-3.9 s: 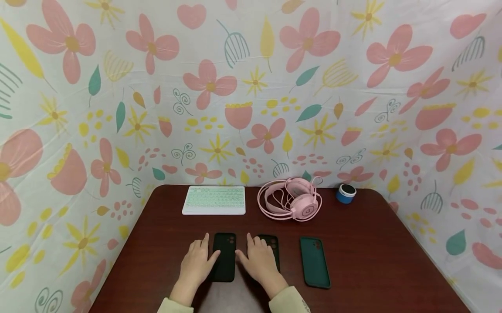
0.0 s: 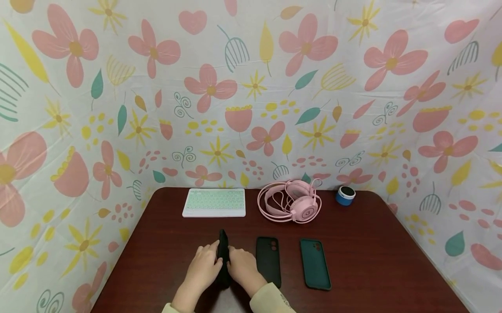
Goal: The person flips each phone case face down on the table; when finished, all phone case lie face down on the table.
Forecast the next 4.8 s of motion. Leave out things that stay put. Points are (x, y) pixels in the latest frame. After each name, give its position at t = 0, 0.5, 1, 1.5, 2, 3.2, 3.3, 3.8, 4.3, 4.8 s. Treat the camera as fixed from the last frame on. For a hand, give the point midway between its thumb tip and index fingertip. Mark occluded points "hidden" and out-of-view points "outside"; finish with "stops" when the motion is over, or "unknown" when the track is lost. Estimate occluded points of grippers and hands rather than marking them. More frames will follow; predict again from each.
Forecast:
left hand: (229, 250) (232, 250) (237, 250) (240, 250) (240, 251) (232, 254) (232, 253) (229, 249) stops
right hand: (236, 255) (234, 253) (237, 243) (238, 244) (240, 245) (244, 243) stops

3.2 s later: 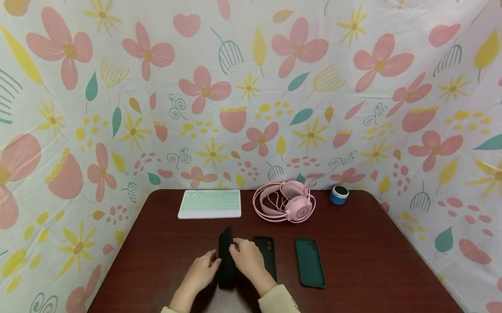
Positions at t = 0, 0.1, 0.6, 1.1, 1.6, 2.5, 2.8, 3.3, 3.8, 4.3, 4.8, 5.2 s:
left hand: (228, 254) (228, 253) (225, 249) (223, 248) (221, 249) (221, 254) (220, 257) (221, 258) (221, 259) (220, 261) (223, 258) (248, 258)
right hand: (239, 242) (239, 242) (238, 241) (239, 240) (239, 241) (237, 249) (237, 253) (237, 254) (237, 255) (237, 256) (244, 250) (265, 244)

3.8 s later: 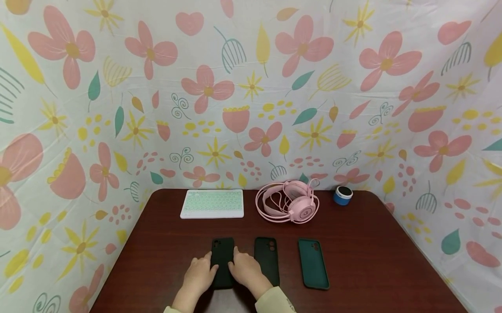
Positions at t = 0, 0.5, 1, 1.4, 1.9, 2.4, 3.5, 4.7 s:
left hand: (223, 260) (223, 261) (225, 259) (250, 259) (263, 261) (266, 264) (267, 262) (270, 256)
right hand: (239, 256) (239, 256) (246, 251) (267, 245) (285, 245) (283, 251) (283, 252) (276, 251)

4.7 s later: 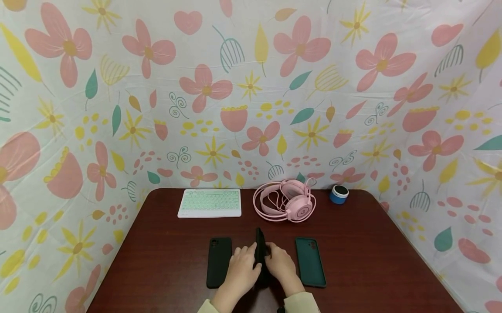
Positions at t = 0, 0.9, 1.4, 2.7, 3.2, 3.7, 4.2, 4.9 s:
right hand: (273, 250) (272, 251) (271, 250) (274, 243) (274, 242) (277, 241) (282, 242) (280, 247)

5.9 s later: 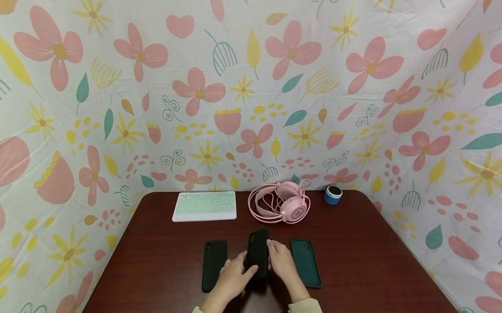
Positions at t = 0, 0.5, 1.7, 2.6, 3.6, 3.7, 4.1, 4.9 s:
left hand: (261, 259) (259, 260) (258, 264) (258, 270) (258, 269) (258, 269) (258, 271) (279, 266)
right hand: (275, 246) (275, 248) (272, 248) (270, 257) (270, 259) (270, 259) (270, 258) (314, 248)

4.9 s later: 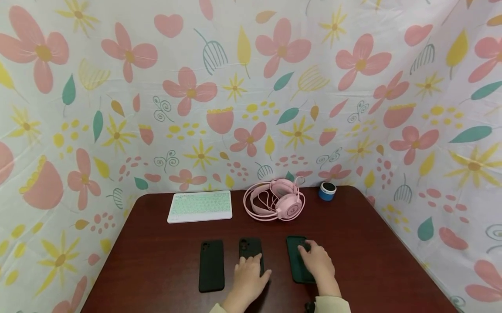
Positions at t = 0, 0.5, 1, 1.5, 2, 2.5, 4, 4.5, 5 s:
dark green phone case: (300, 259) (298, 259) (295, 259) (295, 259) (292, 257) stops
left hand: (275, 263) (290, 270) (297, 274) (299, 274) (299, 270) (296, 265) stops
right hand: (310, 244) (315, 252) (314, 254) (314, 255) (311, 254) (310, 254) (306, 256) stops

